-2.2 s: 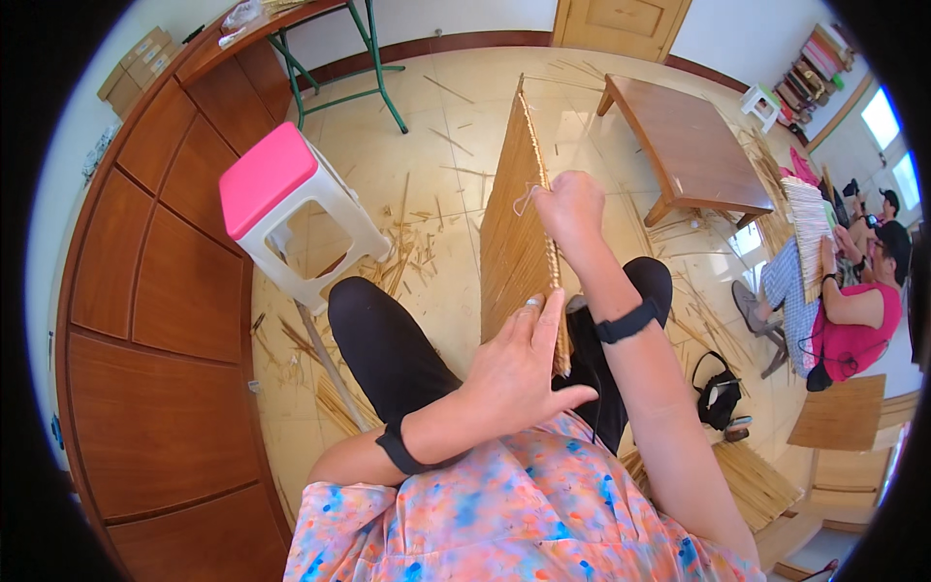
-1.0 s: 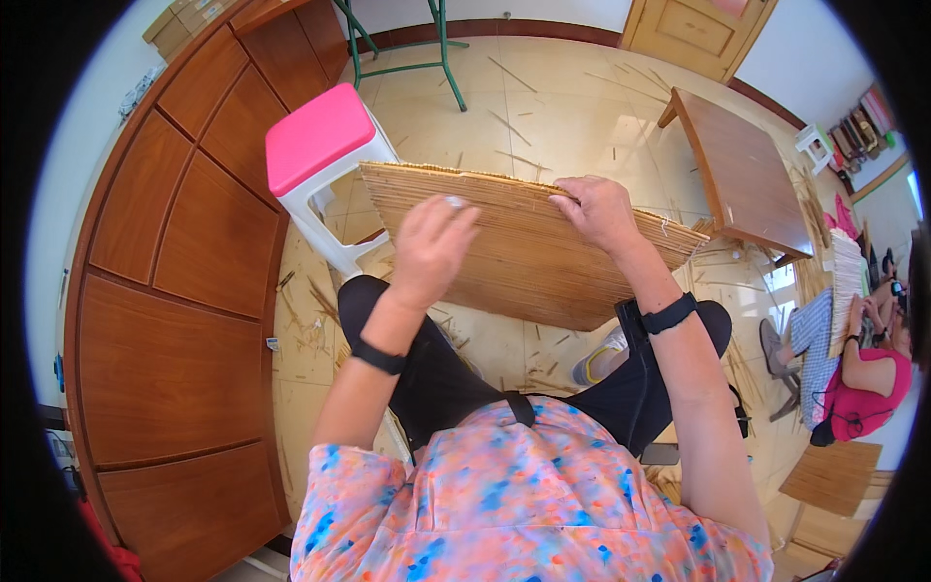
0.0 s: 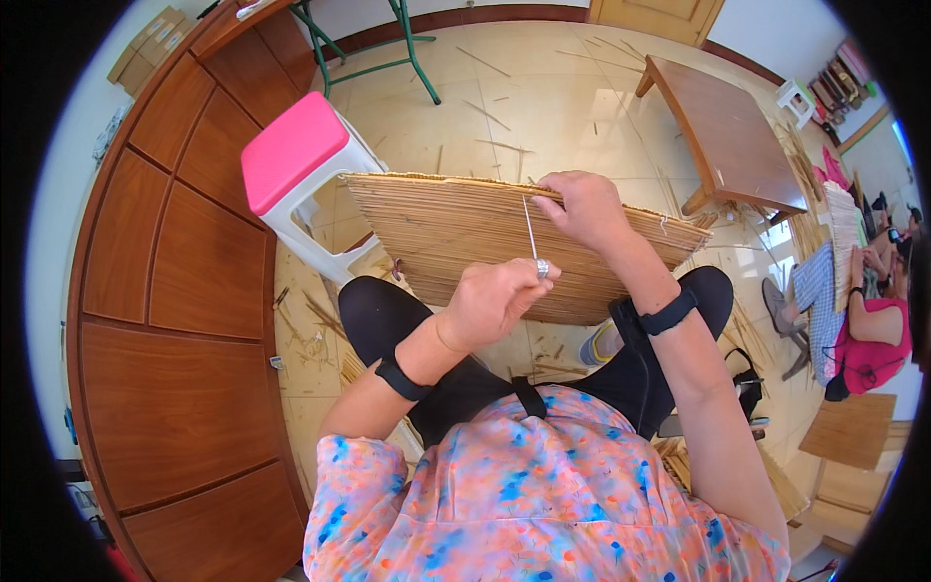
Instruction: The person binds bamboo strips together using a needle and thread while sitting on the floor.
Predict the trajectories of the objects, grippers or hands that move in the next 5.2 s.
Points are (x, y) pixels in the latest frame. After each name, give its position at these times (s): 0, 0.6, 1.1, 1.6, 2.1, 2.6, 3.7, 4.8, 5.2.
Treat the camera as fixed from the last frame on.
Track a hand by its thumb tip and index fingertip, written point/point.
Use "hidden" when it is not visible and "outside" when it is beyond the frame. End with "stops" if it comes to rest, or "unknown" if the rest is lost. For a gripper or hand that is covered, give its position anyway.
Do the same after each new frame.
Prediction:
bamboo strip mat: (516, 244) (527, 248) (522, 248) (524, 256) (513, 255) (503, 278) (471, 288) (486, 287) (482, 309)
metal sewing needle: hidden (440, 268) hidden hidden hidden hidden hidden (300, 288) (234, 365)
white thread: (529, 230) (483, 232) (516, 230) (520, 215) (512, 254) (502, 298) (473, 376) (424, 342) (406, 328)
left hand: (549, 294)/(547, 289) (421, 277)/(423, 289) (456, 228)/(456, 224) (521, 220)/(512, 214) (507, 286)/(509, 284) (488, 328)/(487, 322) (453, 405)/(455, 403) (311, 294)/(318, 292) (300, 278)/(307, 279)
right hand: (539, 200)/(545, 190) (536, 192)/(550, 189) (535, 196)/(541, 185) (536, 214)/(544, 204) (540, 220)/(543, 203) (531, 291)/(533, 272) (533, 372)/(510, 343) (573, 334)/(551, 310) (598, 331)/(582, 308)

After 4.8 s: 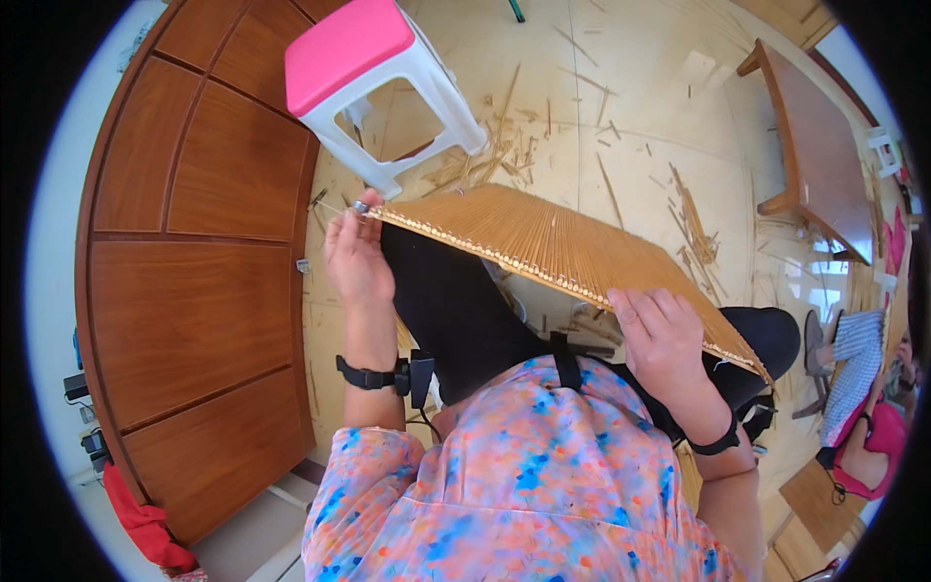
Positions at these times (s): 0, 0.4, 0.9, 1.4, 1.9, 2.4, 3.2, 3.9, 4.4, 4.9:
bamboo strip mat: (553, 247) (549, 276) (339, 362) (365, 100) (423, 133) (408, 143) (406, 146) (415, 151) stops
metal sewing needle: (332, 207) (239, 304) (135, 510) (180, 309) hidden hidden (282, 290) (292, 288) hidden hidden
white thread: (468, 300) (450, 281) (450, 281) (450, 281) (450, 281) (450, 281) (439, 287) (494, 255) (502, 257) (493, 258)
left hand: (344, 214)/(352, 213) (331, 200)/(339, 201) (151, 488)/(167, 515) (192, 304)/(207, 313) (299, 294)/(300, 291) (298, 302)/(297, 296) (296, 305)/(301, 298) (302, 301)/(305, 299) (338, 331)/(336, 327) (352, 321)/(353, 314)
right hand: (633, 327)/(619, 295) (663, 338)/(656, 310) (739, 531)/(744, 543) (507, 199)/(465, 184) (517, 234)/(491, 217) (541, 219)/(544, 222) (479, 269)/(466, 250) (546, 230)/(545, 228) (548, 212)/(547, 223) (501, 240)/(499, 255)

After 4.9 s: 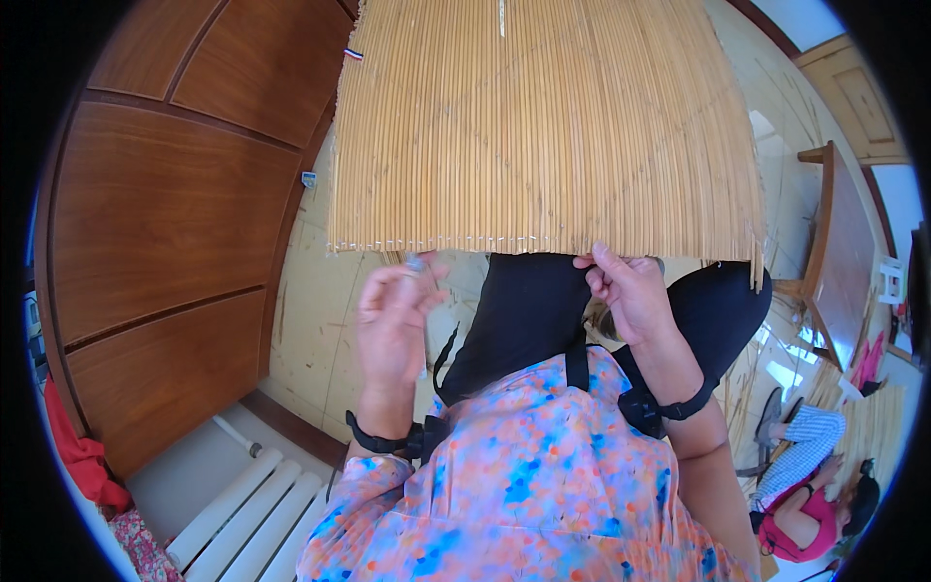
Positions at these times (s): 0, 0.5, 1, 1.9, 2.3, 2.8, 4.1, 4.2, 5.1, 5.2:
bamboo strip mat: (541, 109) (537, 107) (537, 105) (543, 103) (523, 83) (523, 83) (540, 66) (541, 70) (536, 77) (524, 78)
white thread: (589, 260) (583, 260) (578, 260) (571, 261) (566, 276) (567, 278) (575, 284) stops
left hand: (395, 278)/(399, 269) (478, 246)/(482, 240) (472, 244)/(480, 240) (472, 266)/(476, 262) (557, 323)/(555, 330) (537, 304)/(540, 308) (294, 244)/(324, 211) (252, 241)/(278, 213) (343, 188)/(347, 150) (339, 201)/(341, 160)
right hand: (596, 242)/(584, 255) (592, 263)/(591, 254) (574, 262)/(556, 262) (613, 247)/(604, 251) (607, 332)/(608, 322) (598, 331)/(588, 312) (680, 252)/(669, 245) (681, 250)/(669, 242) (660, 253)/(656, 243) (654, 262)/(649, 254)

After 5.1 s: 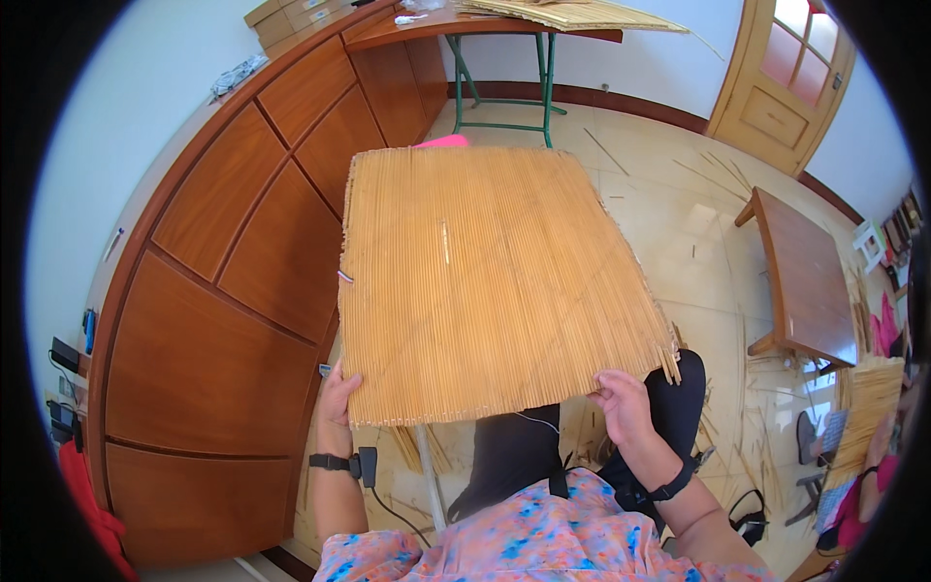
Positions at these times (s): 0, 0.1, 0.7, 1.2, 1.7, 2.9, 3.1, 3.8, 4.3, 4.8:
metal sewing needle: hidden hidden (574, 408) (570, 428) (568, 458) hidden hidden hidden hidden hidden
white thread: (540, 420) (540, 420) (540, 420) (540, 420) (540, 420) (506, 428) (503, 424) (498, 425) (534, 438) (510, 435)
left hand: (361, 376)/(359, 347) (358, 386)/(355, 354) (346, 387)/(349, 364) (321, 403)/(313, 389) (515, 462)/(526, 447) (534, 456)/(535, 444) (531, 458)/(539, 439) (531, 448)/(535, 441) (511, 440)/(521, 432) (546, 458)/(551, 444)
right hand: (603, 378)/(599, 372) (600, 387)/(595, 382) (582, 393)/(575, 394) (572, 420)/(564, 420) (573, 451)/(565, 451) (570, 457)/(564, 464) (577, 450)/(572, 456) (571, 439)/(569, 440) (581, 430)/(577, 432) (568, 449)/(564, 443)

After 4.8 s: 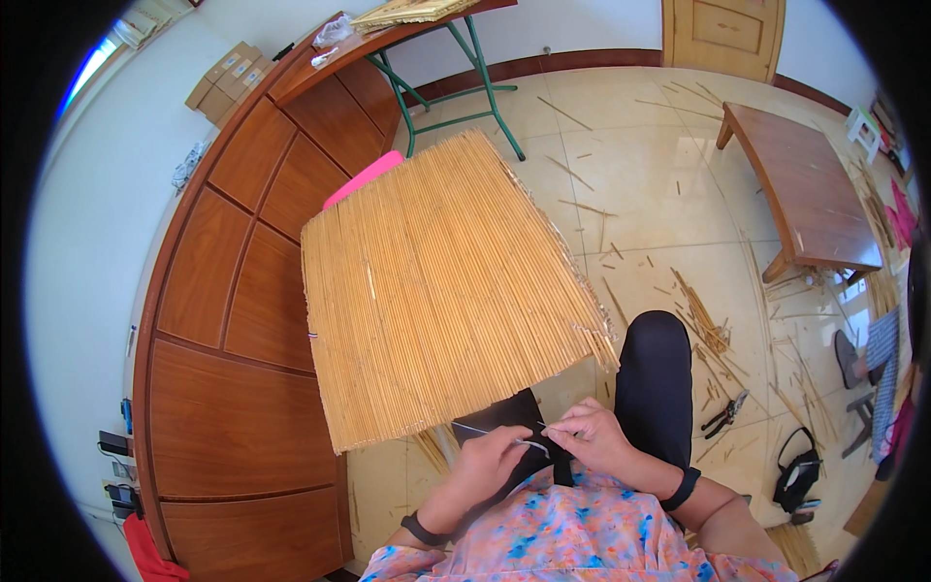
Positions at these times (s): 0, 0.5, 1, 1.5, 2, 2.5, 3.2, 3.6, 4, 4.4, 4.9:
metal sewing needle: hidden hidden hidden hidden hidden (571, 448) (593, 445) (578, 446) (564, 446) (548, 446) (539, 458)
white thread: (483, 432) (474, 428) (478, 425) (483, 428) (487, 424) (505, 429) (540, 431) (476, 429) (458, 427) (455, 424) (464, 424)
left hand: (526, 449)/(527, 435) (534, 442)/(535, 441) (530, 445)/(530, 435) (550, 458)/(551, 450) (548, 458)/(554, 441) (580, 502)/(590, 487) (504, 443)/(507, 426) (559, 445)/(560, 437) (538, 432)/(541, 428) (535, 425)/(537, 427) (539, 432)/(536, 438)
right hand: (550, 436)/(547, 429) (544, 452)/(537, 448) (557, 427)/(552, 429) (545, 437)/(543, 447) (568, 414)/(565, 430) (565, 430)/(563, 441) (591, 432)/(590, 442) (591, 439)/(587, 438) (563, 445)/(559, 445) (544, 440)/(542, 437) (535, 430)/(551, 427)

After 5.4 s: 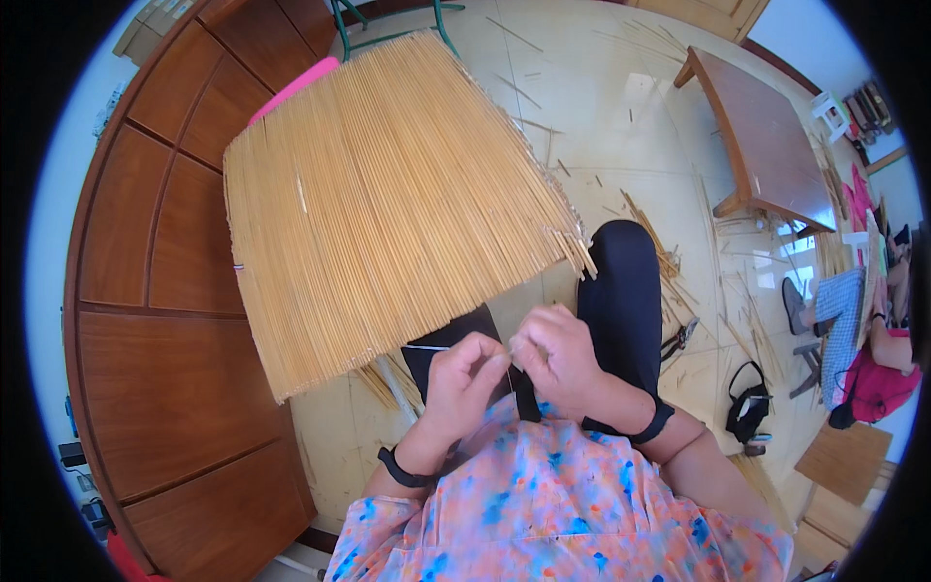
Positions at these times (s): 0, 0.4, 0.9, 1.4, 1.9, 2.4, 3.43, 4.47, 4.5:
metal sewing needle: (511, 380) (509, 381) (509, 378) (506, 358) (502, 338) (508, 339) hidden hidden hidden
white thread: (428, 348) (419, 348) (421, 349) (490, 331) (424, 342) stops
left hand: (502, 355)/(497, 362) (497, 348)/(497, 355) (500, 354)/(499, 360) (482, 339)/(481, 342) (496, 343)/(493, 339) (498, 348)/(492, 353) stops
right hand: (512, 342)/(529, 346) (504, 353)/(498, 330) (505, 348)/(517, 345) (493, 361)/(495, 350) (506, 349)/(510, 346) (509, 346)/(516, 345) stops

